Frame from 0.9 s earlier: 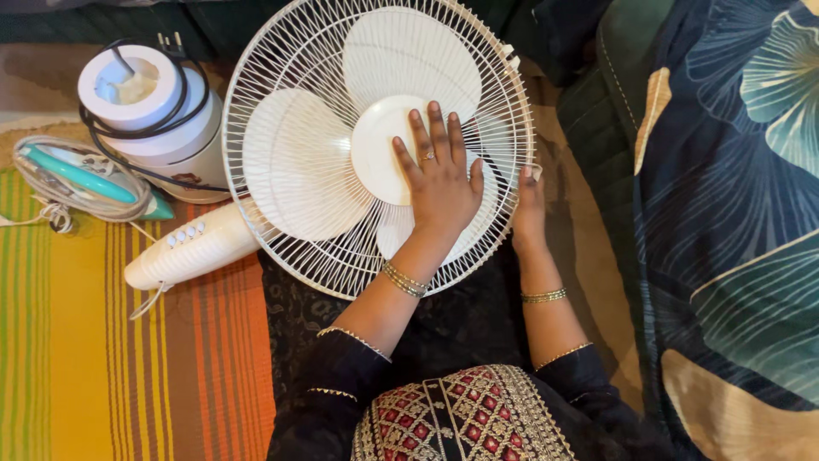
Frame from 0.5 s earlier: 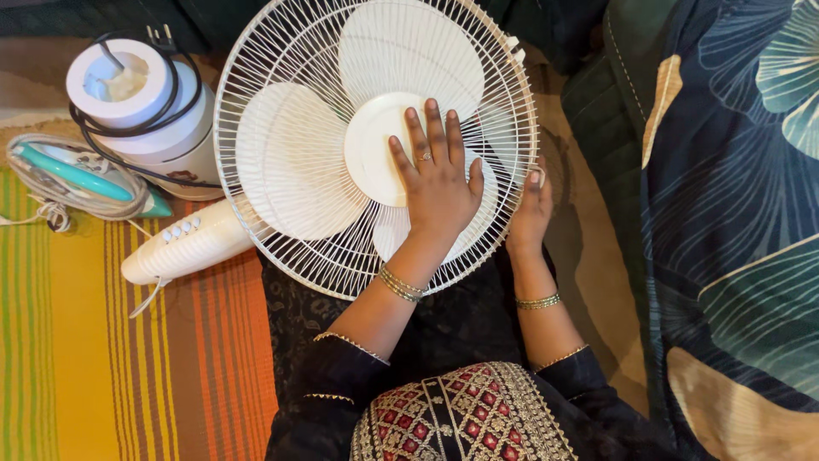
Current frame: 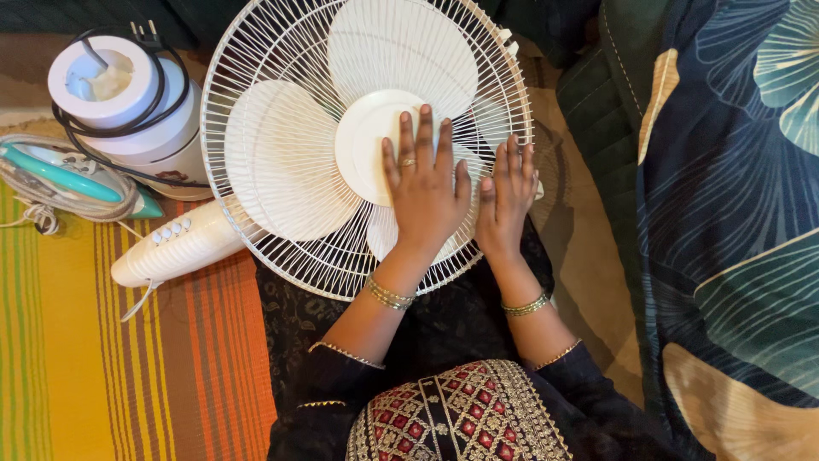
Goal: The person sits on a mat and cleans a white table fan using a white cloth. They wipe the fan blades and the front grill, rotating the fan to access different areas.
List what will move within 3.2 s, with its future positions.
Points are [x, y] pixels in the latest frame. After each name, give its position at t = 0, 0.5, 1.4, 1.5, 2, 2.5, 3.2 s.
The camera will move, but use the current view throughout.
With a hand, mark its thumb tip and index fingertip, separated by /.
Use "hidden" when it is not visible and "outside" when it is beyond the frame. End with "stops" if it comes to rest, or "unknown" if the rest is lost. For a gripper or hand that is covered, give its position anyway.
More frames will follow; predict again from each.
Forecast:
white cloth: [537, 191] [522, 180] [444, 173] [444, 172] [505, 185] [530, 188] [533, 182]
right hand: [486, 179]/[503, 143] [517, 180]/[520, 166] [458, 183]/[444, 158] [458, 185]/[444, 158] [504, 192]/[498, 173] [524, 188]/[520, 176] [533, 184]/[528, 177]

